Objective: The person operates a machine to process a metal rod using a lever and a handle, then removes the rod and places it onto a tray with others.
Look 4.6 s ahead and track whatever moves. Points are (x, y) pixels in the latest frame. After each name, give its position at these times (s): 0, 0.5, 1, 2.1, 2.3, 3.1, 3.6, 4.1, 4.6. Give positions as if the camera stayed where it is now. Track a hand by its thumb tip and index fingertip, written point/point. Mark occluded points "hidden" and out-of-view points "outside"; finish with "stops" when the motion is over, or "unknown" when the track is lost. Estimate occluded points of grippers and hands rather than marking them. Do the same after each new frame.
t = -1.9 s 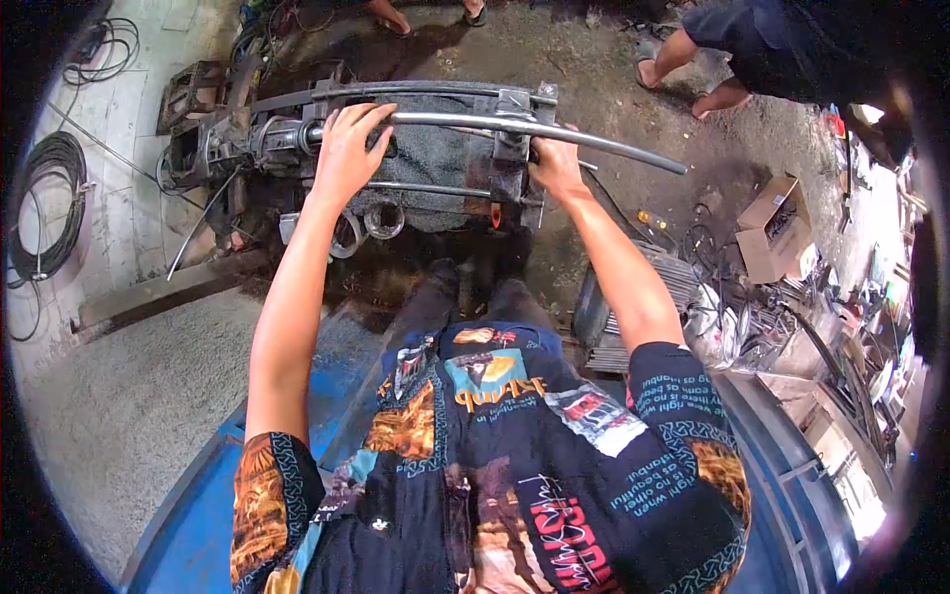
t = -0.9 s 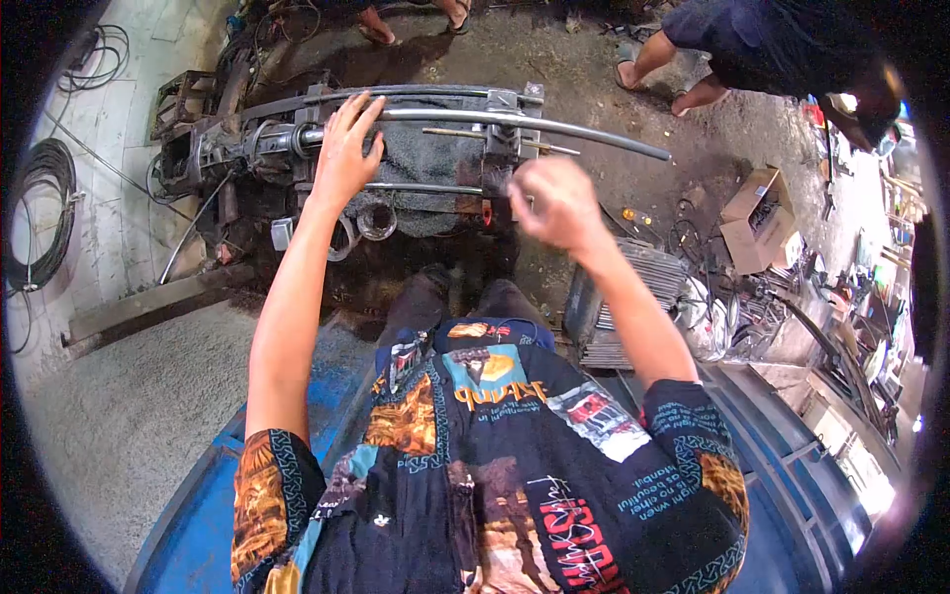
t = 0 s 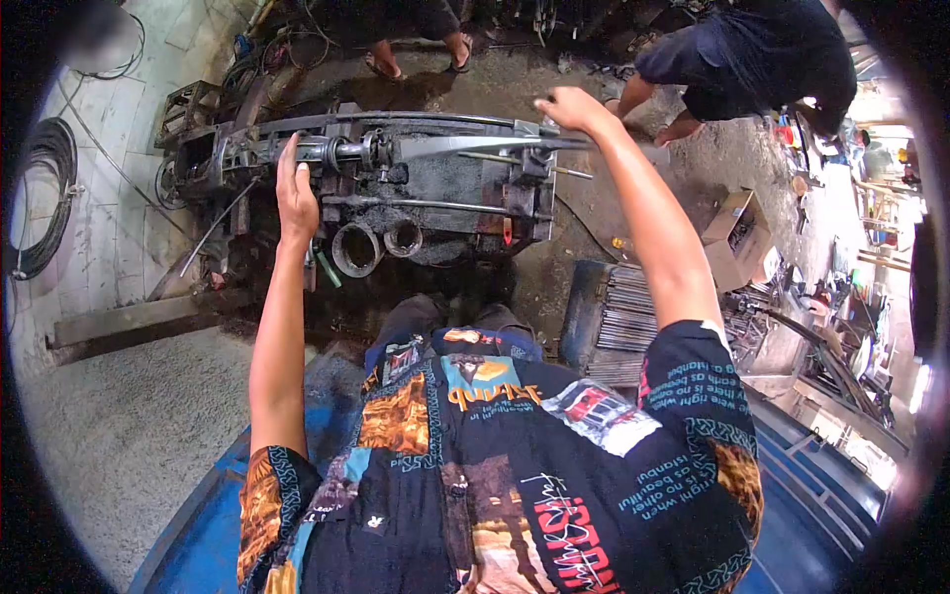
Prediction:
long steel T-handle bar: (512, 144) (545, 152) (538, 143) (540, 144) (541, 146) (552, 159) (537, 139) (528, 153) (533, 145)
left hand: (301, 164)/(297, 135) (335, 149)/(332, 121) (458, 91)/(455, 83) (552, 51)/(537, 59) (571, 57)/(551, 61) (531, 207)/(507, 203) (533, 238)/(520, 246) (491, 230)/(479, 241) (456, 202)/(442, 207)
right hand: (533, 104)/(551, 104) (550, 199)/(567, 196) (563, 236)/(568, 252) (526, 242)/(534, 267) (511, 238)/(512, 261) (597, 116)/(600, 116) (552, 29)/(549, 42) (579, 47)/(584, 58) (622, 77)/(618, 87)

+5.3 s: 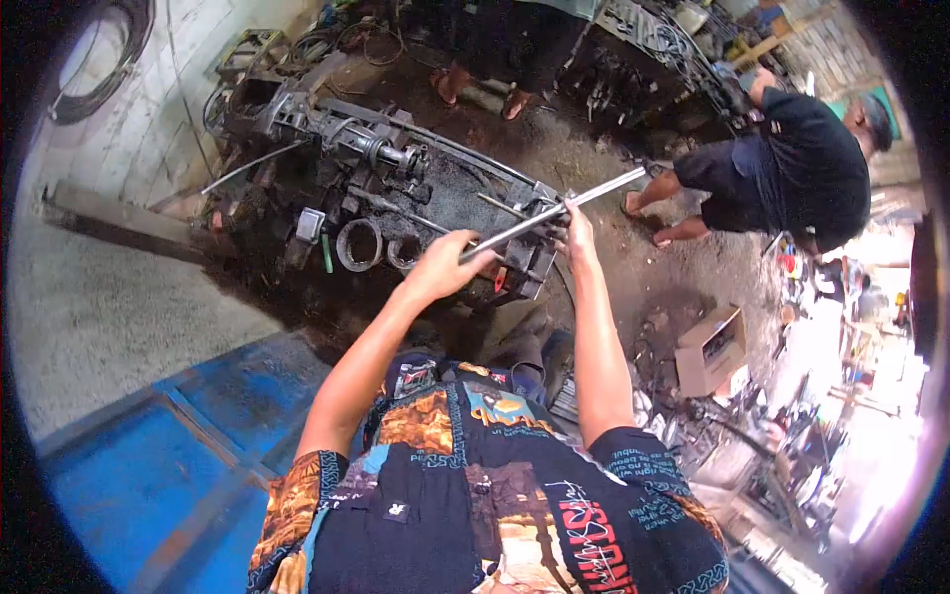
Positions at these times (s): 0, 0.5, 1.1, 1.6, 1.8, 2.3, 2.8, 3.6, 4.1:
long steel T-handle bar: (546, 215) (539, 217) (500, 194) (491, 193) stops
small red-handled brush: (500, 276) (500, 276) (500, 276) (500, 276) (503, 275) (501, 275) (451, 245) (460, 202) (457, 231)
left hand: (484, 254)/(470, 239) (346, 240)/(346, 240) (347, 182)/(346, 179) (327, 188)/(328, 182) (331, 199)/(331, 192) (340, 225)/(338, 217) (340, 213)/(338, 201) (314, 194)/(321, 173) (311, 193)/(320, 171)
right hand: (567, 201)/(559, 209) (553, 197)/(553, 198) (518, 182)/(511, 180) (500, 246)/(501, 245) (477, 279)/(477, 279) (489, 274)/(501, 278) (436, 256)/(447, 249) (404, 200)/(424, 194) (408, 217)/(421, 217)

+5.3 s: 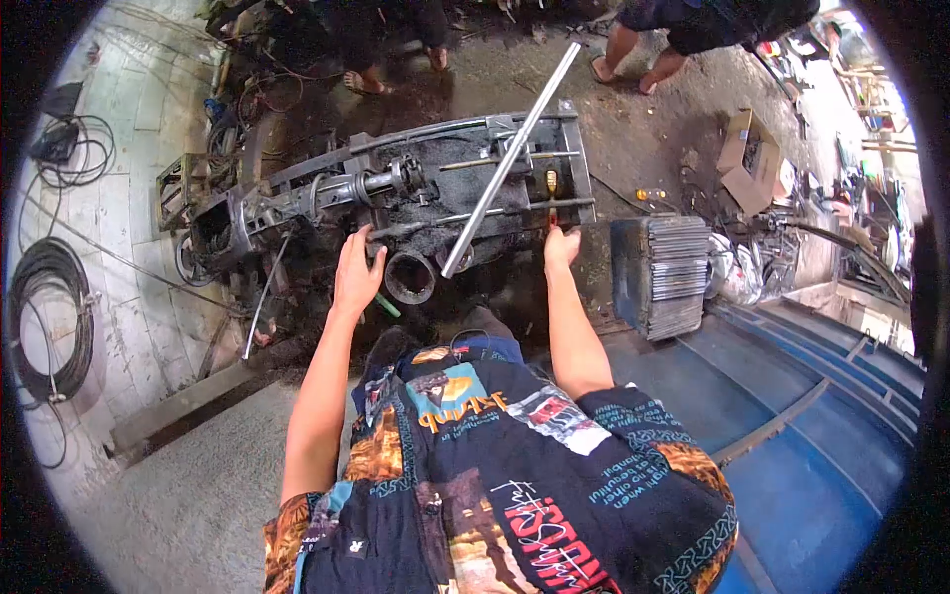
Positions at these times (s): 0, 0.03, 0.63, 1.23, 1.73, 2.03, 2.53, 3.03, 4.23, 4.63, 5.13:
thin bent metal lever rod: (263, 294) (263, 294) (263, 294) (263, 294) (264, 293) (224, 300) (221, 279) (228, 285) (210, 276) (217, 271) (225, 267)
dark greasy rag: hidden hidden hidden hidden (256, 305) (256, 305) (256, 305) (252, 301) (193, 248) (186, 262) (186, 260)
left hand: (381, 249)/(366, 227) (381, 248)/(365, 226) (355, 214)/(333, 187) (220, 233)/(205, 208) (200, 272)/(194, 255) (179, 261)/(176, 252) (177, 246)/(175, 251) (231, 302)/(219, 289) (177, 256)/(175, 260) (181, 269)/(172, 272) (185, 264)/(178, 265)
right hand: (554, 230)/(568, 231) (557, 225)/(572, 222) (445, 164)/(456, 135) (300, 233)/(318, 230) (260, 282)/(275, 281) (215, 275)/(229, 278) (217, 260)/(229, 261) (221, 267)/(236, 266) (208, 261)/(218, 257) (215, 259)/(225, 251) (221, 256)/(231, 253)

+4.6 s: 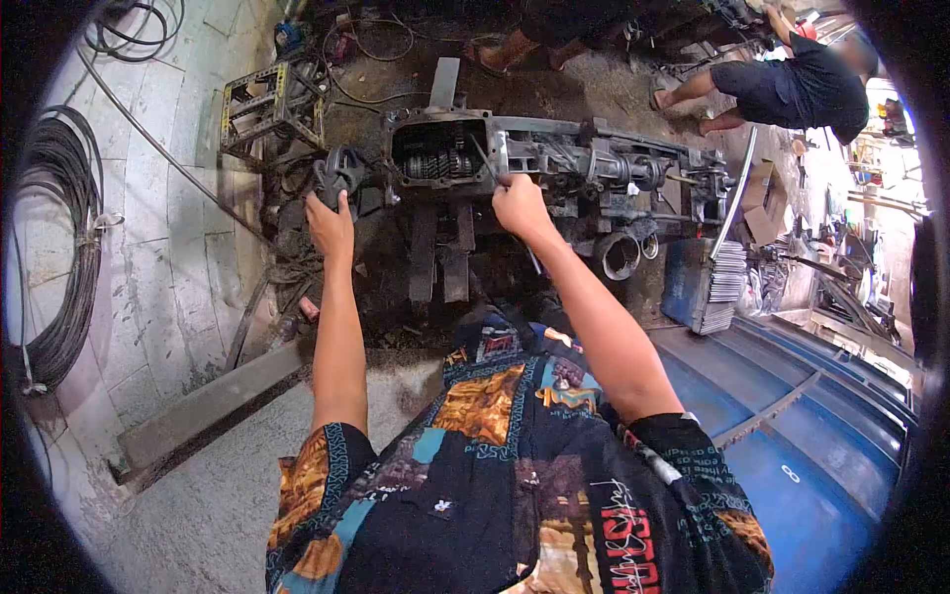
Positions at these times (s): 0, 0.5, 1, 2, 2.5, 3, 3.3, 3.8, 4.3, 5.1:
thin bent metal lever rod: (508, 202) (513, 200) (508, 199) (472, 207) (455, 211) (461, 214) (512, 224) (596, 256) (608, 241) (587, 242)
dark greasy rag: (330, 184) (327, 182) (329, 194) (334, 167) (333, 161) (332, 164) (332, 167) (415, 238) (425, 235) hidden
left hand: (342, 189)/(311, 192) (349, 184)/(317, 185) (346, 195)/(315, 195) (344, 170)/(318, 175) (345, 162)/(322, 168) (343, 165)/(320, 169) (342, 167)/(312, 175) (425, 240)/(396, 234) (441, 246)/(406, 227) (510, 256)/(489, 234)
right hand: (500, 186)/(501, 181) (498, 184)/(498, 185) (496, 190)/(496, 193) (466, 195)/(462, 192) (453, 196)/(450, 190) (457, 196)/(454, 192) (508, 212)/(499, 218) (591, 241)/(587, 246) (590, 222)/(588, 230) (659, 198)/(653, 202)

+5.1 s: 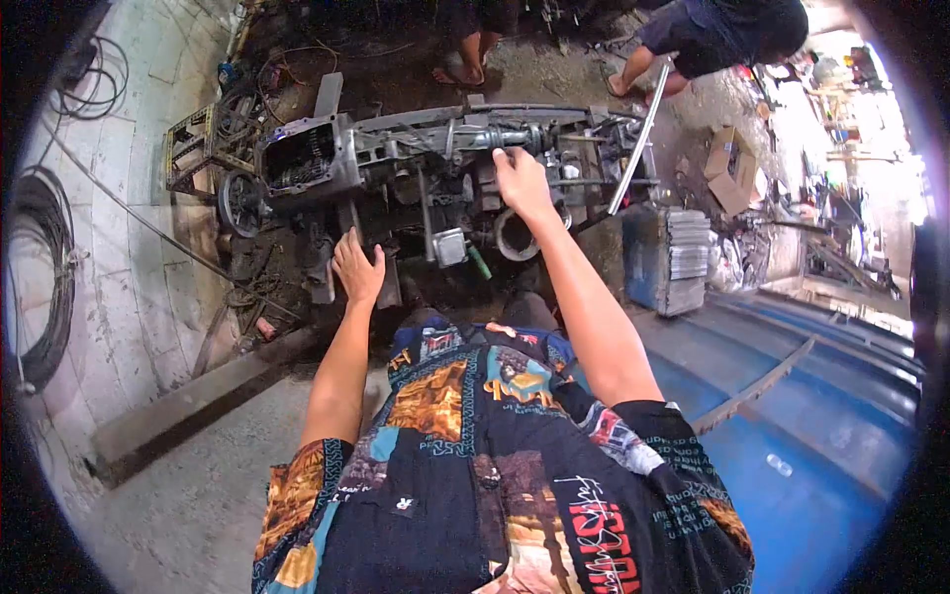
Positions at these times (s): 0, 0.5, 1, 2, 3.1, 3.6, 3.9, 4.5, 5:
short straight metal rod: hidden (595, 140) (595, 140) (573, 141) (564, 144) (563, 146) (563, 146) (559, 148) (555, 146)
sliding metal vise carriage: (620, 154) (620, 154) (620, 154) (617, 139) (605, 136) (603, 137) (604, 137) (601, 138) (595, 141)
left hand: (375, 247)/(351, 229) (472, 259)/(455, 255) (479, 261)/(479, 268) (510, 114)/(499, 107) (515, 101)/(504, 92) (517, 102)/(506, 91) (517, 101)/(504, 91) (515, 100)/(503, 91) (514, 104)/(493, 93)
right hand: (501, 152)/(507, 161) (624, 127)/(625, 120) (631, 128)/(627, 123) (640, 121)/(629, 118) (615, 115)/(600, 115) stops

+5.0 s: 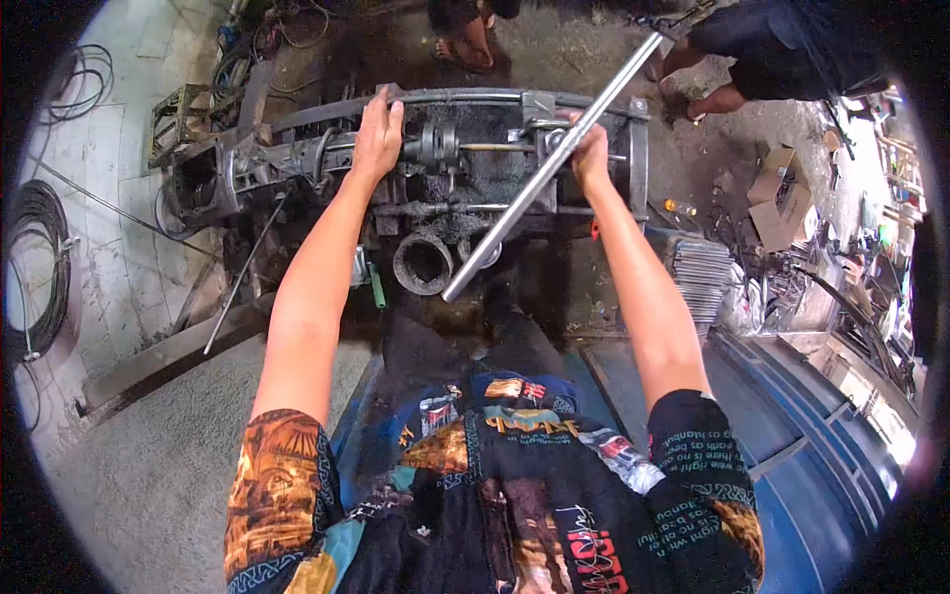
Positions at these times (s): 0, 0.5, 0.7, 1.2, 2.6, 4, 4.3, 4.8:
small red-handled brush: (595, 226) (595, 226) (603, 208) (609, 205) (483, 157) (461, 152) (458, 169) (469, 144)
green switch lever: (377, 288) (370, 269) (377, 280) stops
sliding metal vise carriage: (546, 150) (535, 172) stops
left hand: (397, 105)/(382, 90) (379, 267)/(359, 259) (395, 290)/(371, 275) (389, 298)/(373, 283) stops
right hand: (573, 120)/(558, 117) (586, 244)/(591, 237) (594, 244)/(608, 235) (590, 228)/(604, 228) (507, 149)/(515, 152) (468, 142)/(484, 146) (468, 155)/(481, 154) (478, 127)/(490, 131)

